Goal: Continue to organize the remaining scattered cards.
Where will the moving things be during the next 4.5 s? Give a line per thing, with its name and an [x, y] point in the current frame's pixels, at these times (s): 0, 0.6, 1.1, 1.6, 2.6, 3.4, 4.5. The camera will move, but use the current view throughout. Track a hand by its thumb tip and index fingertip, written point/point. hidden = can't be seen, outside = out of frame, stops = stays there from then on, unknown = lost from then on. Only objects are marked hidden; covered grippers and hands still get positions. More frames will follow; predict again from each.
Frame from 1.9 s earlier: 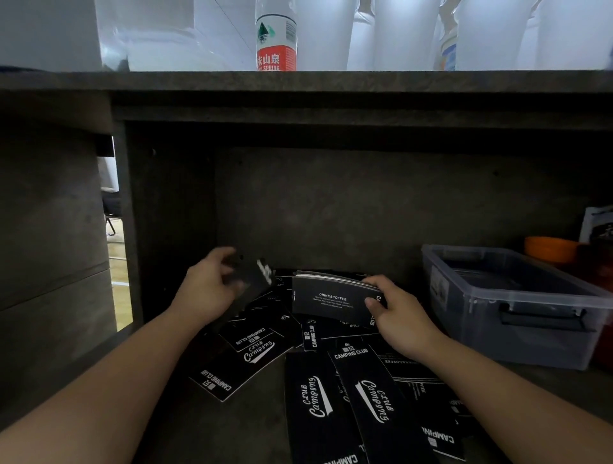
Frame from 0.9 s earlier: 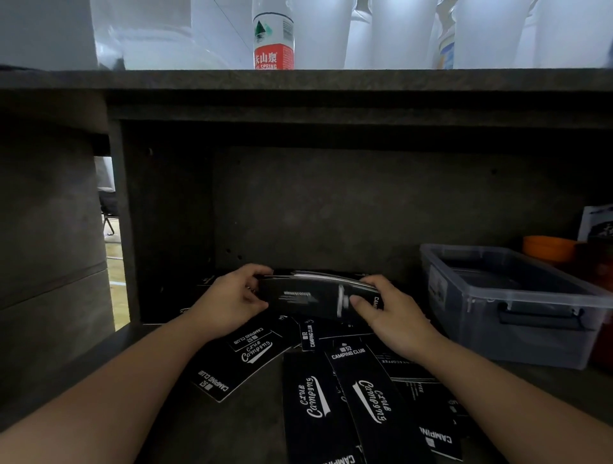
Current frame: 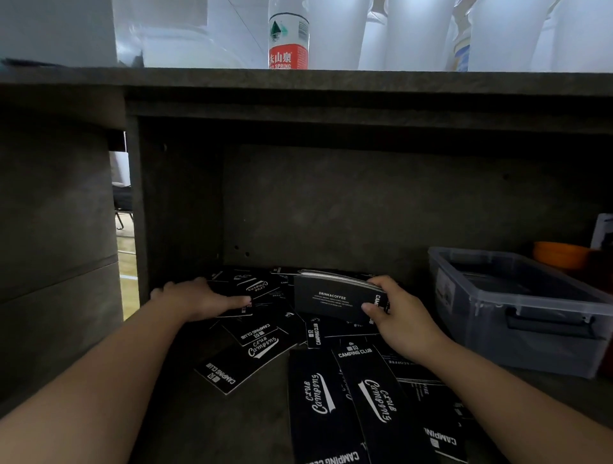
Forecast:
black Camping Club logo card: hidden [246, 330] [246, 324] [242, 273] [331, 300] [340, 306] [349, 300]
left hand: [254, 298]/[209, 284] [257, 335]/[255, 300] [249, 318]/[226, 288] [247, 257]/[235, 216] [303, 289]/[291, 284] [302, 272]/[294, 252] [261, 266]/[263, 252]

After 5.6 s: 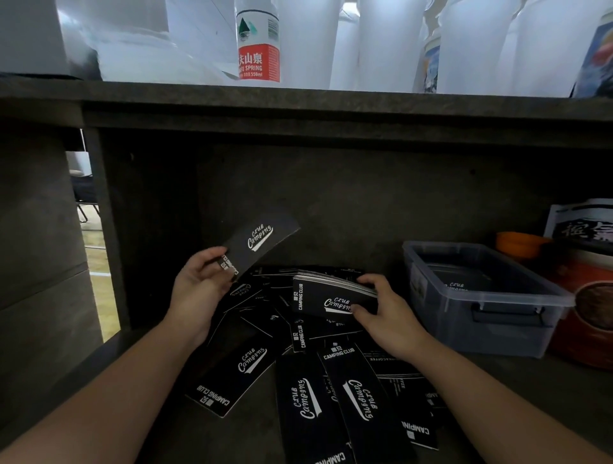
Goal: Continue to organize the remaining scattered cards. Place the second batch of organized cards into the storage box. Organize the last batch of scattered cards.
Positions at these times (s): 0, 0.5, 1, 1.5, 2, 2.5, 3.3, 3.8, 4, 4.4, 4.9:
thick stack of black cards: [333, 295] [331, 289] [318, 309] [312, 310] [309, 310] [458, 228] [448, 274] hidden hidden hidden hidden
second stack of black cards: hidden hidden hidden hidden hidden hidden hidden hidden [235, 291] [231, 290] [225, 254]
black Camping Club logo card: [259, 239] [325, 304] [319, 313] [316, 314] [312, 315] [461, 232] hidden hidden hidden hidden hidden
left hand: [232, 270]/[228, 248] [298, 310]/[281, 251] [299, 312]/[299, 289] [298, 322]/[290, 285] [236, 270]/[246, 282] [225, 264]/[240, 277] [229, 263]/[248, 278] [224, 264]/[233, 277] [229, 292]/[204, 285] [239, 299]/[217, 276] [205, 246]/[202, 245]
right hand: [351, 303]/[354, 277] [349, 296]/[348, 285] [340, 302]/[336, 277] [344, 331]/[328, 298] [335, 304]/[333, 288] [480, 225]/[476, 215] [463, 285]/[458, 284] [390, 257]/[382, 252] [337, 303]/[324, 306] [342, 304]/[330, 302] [339, 310]/[329, 292]

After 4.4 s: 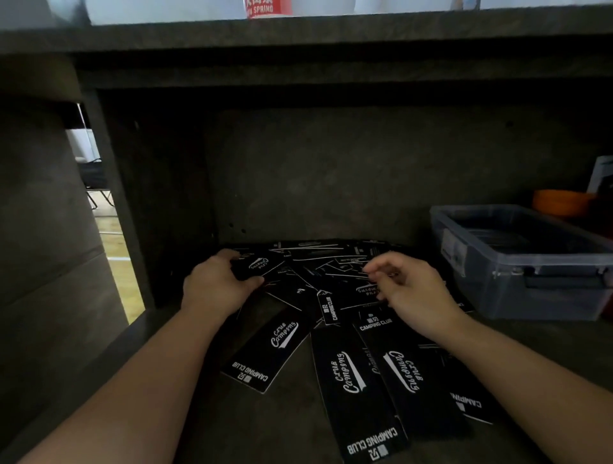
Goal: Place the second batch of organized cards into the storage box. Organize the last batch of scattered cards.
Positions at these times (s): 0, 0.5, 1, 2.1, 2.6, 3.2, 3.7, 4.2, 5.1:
second stack of black cards: [253, 265] [246, 227] [339, 268] [357, 257] [364, 274] [339, 279] [343, 276] [351, 276] [342, 283]
black card with small white text: hidden hidden hidden [278, 261] [318, 272] [339, 279] [343, 276] [351, 276] hidden
black card with small white text: hidden hidden hidden hidden hidden hidden [250, 236] [299, 260] [343, 284]
left hand: [262, 274]/[237, 252] [225, 219]/[221, 219] [273, 244]/[266, 254] [226, 222]/[244, 251] [273, 248]/[281, 259] [261, 267]/[208, 262] [264, 251]/[237, 206] [304, 284]/[299, 235] [318, 283]/[319, 279]
right hand: [374, 273]/[362, 271] [371, 280]/[360, 261] [374, 264]/[368, 265] [398, 260]/[383, 255] [383, 264]/[371, 263] [380, 276]/[367, 255] [382, 271]/[375, 264] [384, 267]/[378, 266] [379, 272]/[366, 270]

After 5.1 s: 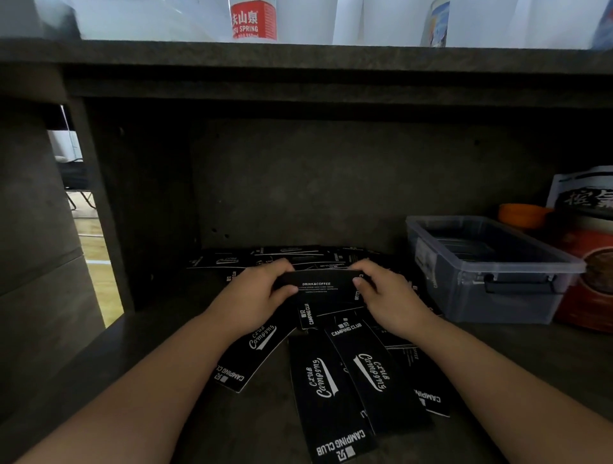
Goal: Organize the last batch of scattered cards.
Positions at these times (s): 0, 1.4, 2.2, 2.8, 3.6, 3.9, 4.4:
second stack of black cards: [320, 288] [337, 279] [337, 274] [340, 276] [338, 277] [328, 283] [339, 269]
black Camping Club logo card: [327, 392] [327, 392] [312, 305] [247, 257] [297, 244] [328, 283] [339, 269]
left hand: [297, 287]/[297, 284] [307, 279]/[291, 243] [286, 293]/[290, 272] [232, 226]/[235, 224] [260, 261]/[259, 243] [285, 284]/[290, 275] [296, 287]/[285, 288]
right hand: [354, 277]/[342, 275] [367, 268]/[364, 266] [371, 267]/[367, 269] [372, 267]/[369, 267] [376, 261]/[369, 268] [356, 275]/[355, 275] [369, 270]/[367, 265]

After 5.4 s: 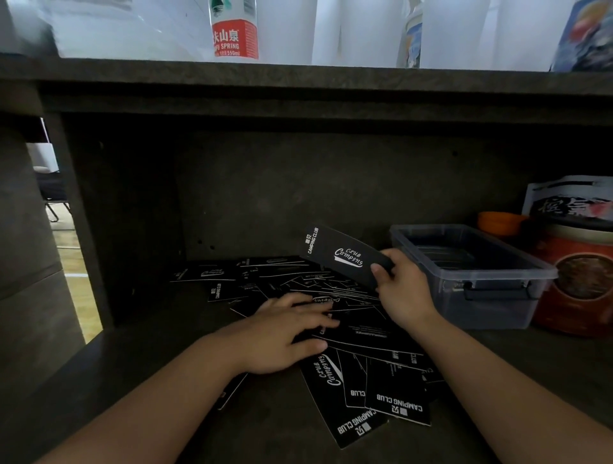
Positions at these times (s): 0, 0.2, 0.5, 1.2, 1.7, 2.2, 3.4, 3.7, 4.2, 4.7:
second stack of black cards: [347, 255] [345, 257] [338, 271] [311, 292] [314, 288] [325, 286] [319, 296] [308, 291] [333, 275] [327, 280]
black Camping Club logo card: [347, 255] [345, 257] [338, 270] hidden hidden hidden hidden hidden hidden hidden
black card with small white text: [364, 331] [349, 335] [319, 314] [297, 298] [314, 288] [325, 286] [320, 294] hidden hidden hidden
black Camping Club logo card: hidden hidden [361, 351] [349, 371] [349, 371] [349, 371] [292, 266] [304, 290] [333, 272] [327, 277]
left hand: [325, 345]/[343, 320] [311, 346]/[320, 320] [299, 294]/[300, 295] [282, 287]/[256, 268] [297, 305]/[288, 257] [311, 357]/[328, 305] [257, 275]/[272, 262] [272, 288]/[277, 249] [267, 276]/[266, 242] [235, 265]/[220, 260]
right hand: [374, 263]/[371, 255] [371, 265]/[368, 258] [363, 272]/[361, 270] [340, 291]/[341, 287] [345, 280]/[340, 277] [348, 289]/[345, 280] [346, 277]/[344, 280] [348, 268]/[337, 278] [357, 270]/[354, 269] [345, 283]/[350, 283]

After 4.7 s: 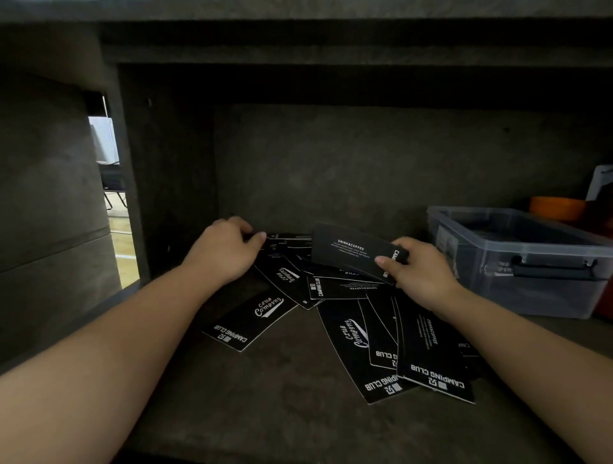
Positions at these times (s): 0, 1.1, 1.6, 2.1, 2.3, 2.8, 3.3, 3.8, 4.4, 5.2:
second stack of black cards: [356, 252] [347, 260] [358, 277] [348, 259] [343, 263] [344, 263] [345, 264] [355, 255] [348, 257] [350, 257]
black Camping Club logo card: [356, 252] [346, 260] [357, 280] hidden hidden hidden hidden hidden hidden hidden
black Camping Club logo card: [252, 317] [340, 218] [346, 249] [348, 259] [343, 263] [344, 263] [345, 264] [355, 255] hidden hidden
black Camping Club logo card: hidden hidden [234, 239] [234, 239] [237, 241] [243, 245] [231, 250] [306, 214] [350, 256] [352, 254]
left hand: [264, 229]/[251, 226] [303, 202]/[309, 196] [319, 272]/[329, 272] [315, 260]/[312, 247] [271, 221]/[266, 223] [250, 250]/[227, 225] [231, 253]/[210, 245] [271, 224]/[267, 185] [318, 246]/[304, 226] [253, 246]/[233, 258]
right hand: [376, 256]/[381, 255] [377, 257]/[371, 251] [382, 243]/[382, 257] [369, 270]/[368, 242] [366, 275]/[362, 241] [370, 268]/[359, 246] [370, 269]/[360, 246] [384, 254]/[374, 242] [374, 256]/[371, 248] [377, 253]/[373, 248]

